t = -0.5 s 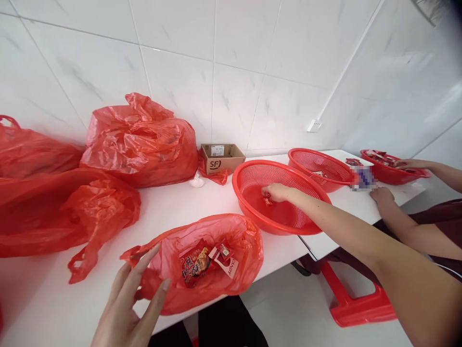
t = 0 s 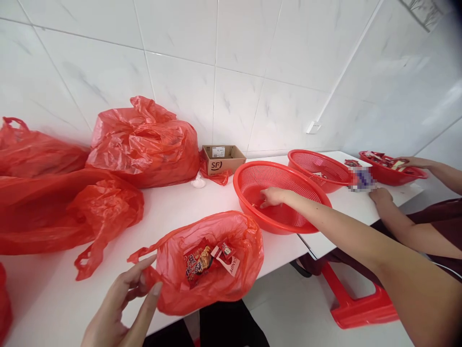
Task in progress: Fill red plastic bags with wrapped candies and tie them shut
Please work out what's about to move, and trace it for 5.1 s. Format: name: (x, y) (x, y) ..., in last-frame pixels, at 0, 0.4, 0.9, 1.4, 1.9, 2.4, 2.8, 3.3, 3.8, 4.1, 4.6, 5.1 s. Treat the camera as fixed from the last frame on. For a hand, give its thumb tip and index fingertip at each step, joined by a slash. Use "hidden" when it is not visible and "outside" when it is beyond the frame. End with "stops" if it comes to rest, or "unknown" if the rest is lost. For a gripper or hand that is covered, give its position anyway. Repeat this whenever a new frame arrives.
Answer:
red plastic bag: (206, 260) (206, 261) (206, 261) (209, 261) (202, 263) (149, 286) (166, 288) (159, 263) (173, 250) (177, 243) (172, 246) (179, 265)
red and white candy packets: (226, 258) (226, 258) (226, 258) (225, 261) (219, 248) hidden hidden hidden hidden hidden hidden hidden
small red wrapped candies: (258, 204) (254, 200) (229, 232) (220, 245) hidden hidden hidden hidden hidden hidden hidden hidden
right hand: (261, 208)/(264, 202) (251, 209)/(252, 210) (228, 242)/(225, 240) (258, 249)/(250, 247) (252, 194)/(242, 196) (248, 168)/(242, 164) (145, 194)/(116, 204) (173, 206)/(172, 199) (168, 201)/(157, 203) (187, 176)/(198, 187) (172, 175)/(185, 183) (164, 207)/(155, 199)

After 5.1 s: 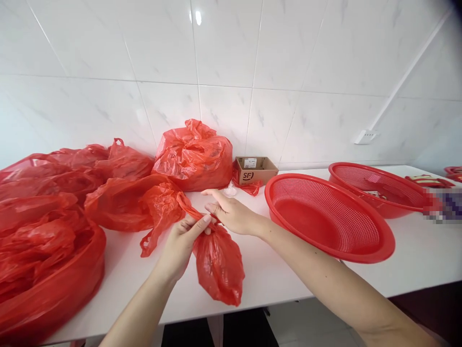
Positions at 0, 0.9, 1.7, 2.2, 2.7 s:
red plastic bag: (218, 258) (219, 250) (201, 269) (208, 269) (211, 280)
left hand: (212, 217)/(210, 232) (212, 234)/(204, 236) (204, 230)/(207, 229) (210, 235)/(212, 235) (214, 236)/(213, 239)
right hand: (207, 207)/(201, 200) (222, 235)/(216, 224) (212, 233)/(213, 238) (219, 241)/(221, 242) (229, 236)/(225, 236)

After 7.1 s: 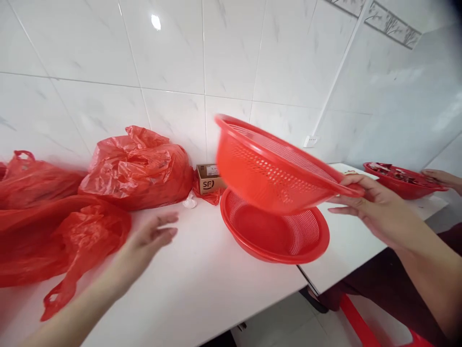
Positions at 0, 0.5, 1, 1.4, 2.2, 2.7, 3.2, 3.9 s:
red plastic bag: (85, 241) (85, 241) (85, 241) (85, 241) (73, 244) (83, 210) (122, 205) (167, 289)
large open red plastic bag: (43, 239) (43, 239) (43, 239) (43, 239) (43, 239) (32, 260) (44, 275) (44, 275)
red plastic colander basket: (274, 227) (274, 227) (309, 193) stops
red plastic colander basket: (278, 169) outside (264, 221) (251, 213) stops
pink patterned candy packet: hidden (170, 280) (260, 211) (254, 210) stops
red candy packet with white ends: hidden (193, 293) (269, 219) (260, 218) stops
dark red candy packet: hidden (212, 342) (273, 239) (252, 229) stops
red and yellow wrapped candy: hidden (215, 266) (284, 218) (273, 222) stops
small dark red wrapped candy: hidden (158, 300) (254, 214) (247, 205) stops
right hand: (335, 196)/(342, 188) outside/(274, 332) (299, 254)/(302, 241) (242, 290)/(251, 253) (200, 302)/(200, 282) (196, 303)/(195, 290) (187, 304)/(183, 294) (200, 304)/(189, 269)

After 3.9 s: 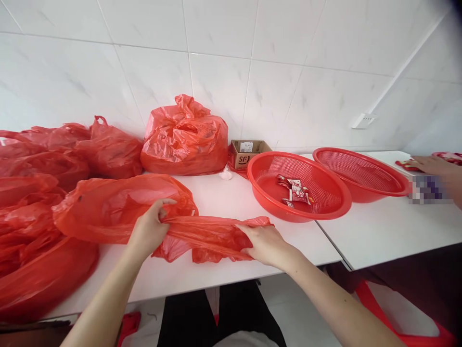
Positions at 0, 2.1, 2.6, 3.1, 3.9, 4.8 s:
red plastic bag: (213, 237) (216, 251) (225, 258) (240, 269) (233, 245) (227, 244)
pink patterned candy packet: (295, 185) (295, 185) (302, 184) (277, 171) (221, 242) (219, 243)
red candy packet with white ends: (300, 193) (300, 193) (304, 189) (288, 173) (244, 221) (237, 239)
right hand: (245, 251)/(233, 226) (303, 202)/(292, 177) (299, 192)/(295, 186) (286, 178)/(283, 173) (237, 227)/(231, 217) (292, 198)/(289, 182)

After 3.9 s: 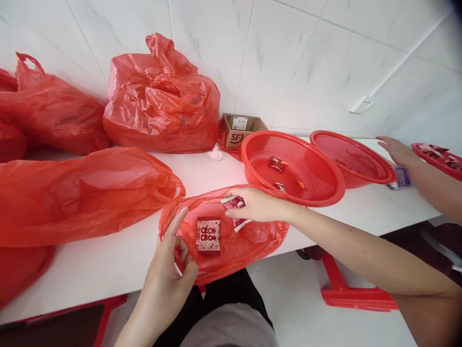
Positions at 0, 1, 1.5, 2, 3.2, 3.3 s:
red plastic bag: (222, 236) (216, 235) (217, 234) (218, 232) (235, 228) (233, 228)
pink patterned candy packet: (209, 236) (207, 237) (210, 236) (212, 236) (217, 215) (216, 216)
red candy packet with white ends: (237, 211) (227, 231) (229, 230) (232, 230) (234, 219) (233, 219)
dark red candy packet: (280, 187) (280, 187) (281, 186) (280, 163) (225, 251) (224, 251)
red and yellow wrapped candy: (301, 185) (301, 185) (298, 182) (291, 177) (257, 237) (255, 237)
left hand: (190, 254)/(182, 212) (189, 261)/(172, 218) unknown
right hand: (227, 216)/(221, 204) (286, 183)/(283, 165) (284, 194)/(276, 184) (277, 171)/(274, 162) (275, 171)/(275, 165) (277, 170)/(278, 168)

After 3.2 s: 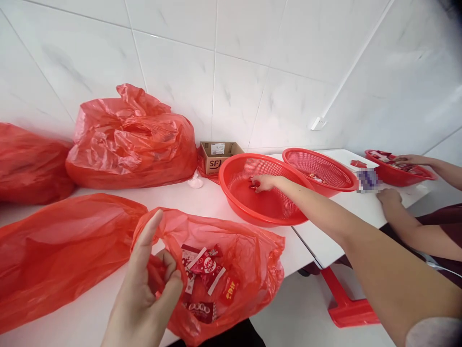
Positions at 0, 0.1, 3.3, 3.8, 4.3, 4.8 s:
red plastic bag: (213, 275) (212, 273) hidden outside (202, 272) (192, 307)

